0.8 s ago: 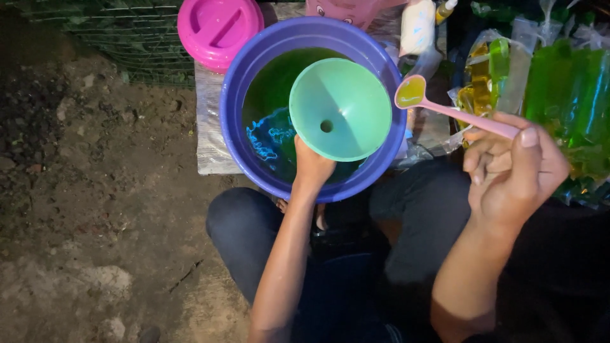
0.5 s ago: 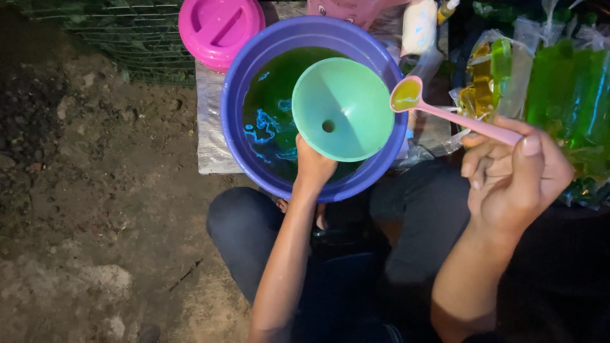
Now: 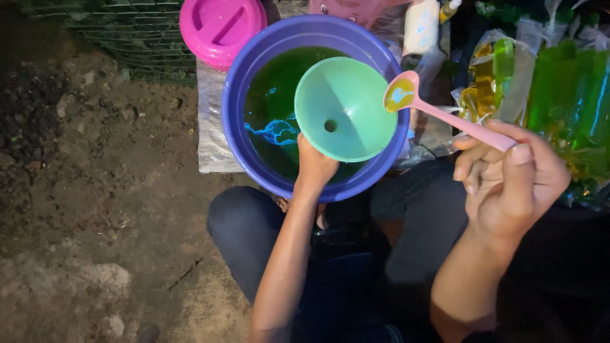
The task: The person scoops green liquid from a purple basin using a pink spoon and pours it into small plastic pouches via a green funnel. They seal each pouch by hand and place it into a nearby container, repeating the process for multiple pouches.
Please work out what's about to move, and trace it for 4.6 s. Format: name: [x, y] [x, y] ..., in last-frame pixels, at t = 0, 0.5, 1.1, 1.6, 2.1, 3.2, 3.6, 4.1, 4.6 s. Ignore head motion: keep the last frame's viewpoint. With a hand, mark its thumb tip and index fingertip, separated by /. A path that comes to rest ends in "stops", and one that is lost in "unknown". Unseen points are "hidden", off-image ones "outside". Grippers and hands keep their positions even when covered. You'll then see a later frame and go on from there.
pink plastic spoon: [448, 118] [444, 114] [441, 112] [431, 108] [439, 84] [398, 125] [405, 120] [459, 112] [466, 120]
right hand: [517, 145]/[488, 126] [505, 149]/[482, 128] [494, 155]/[479, 127] [488, 150]/[472, 125] [489, 107]/[470, 89] [400, 126]/[391, 129] [427, 122]/[413, 122] [527, 127]/[498, 118] [549, 152]/[516, 130]

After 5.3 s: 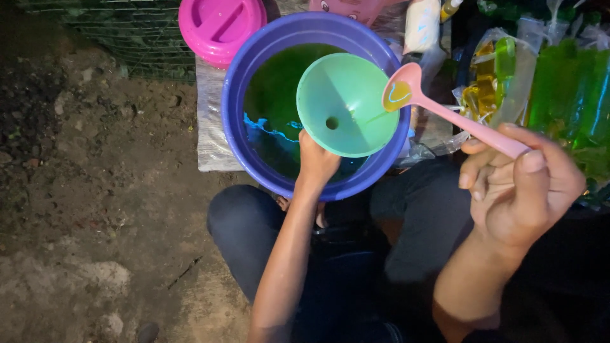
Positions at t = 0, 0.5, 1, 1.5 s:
pink plastic spoon: [455, 118] [442, 112] [459, 88] [401, 123]
right hand: [527, 154]/[501, 129] [503, 155]/[486, 133] [518, 122]/[494, 104] [398, 121]/[390, 123]

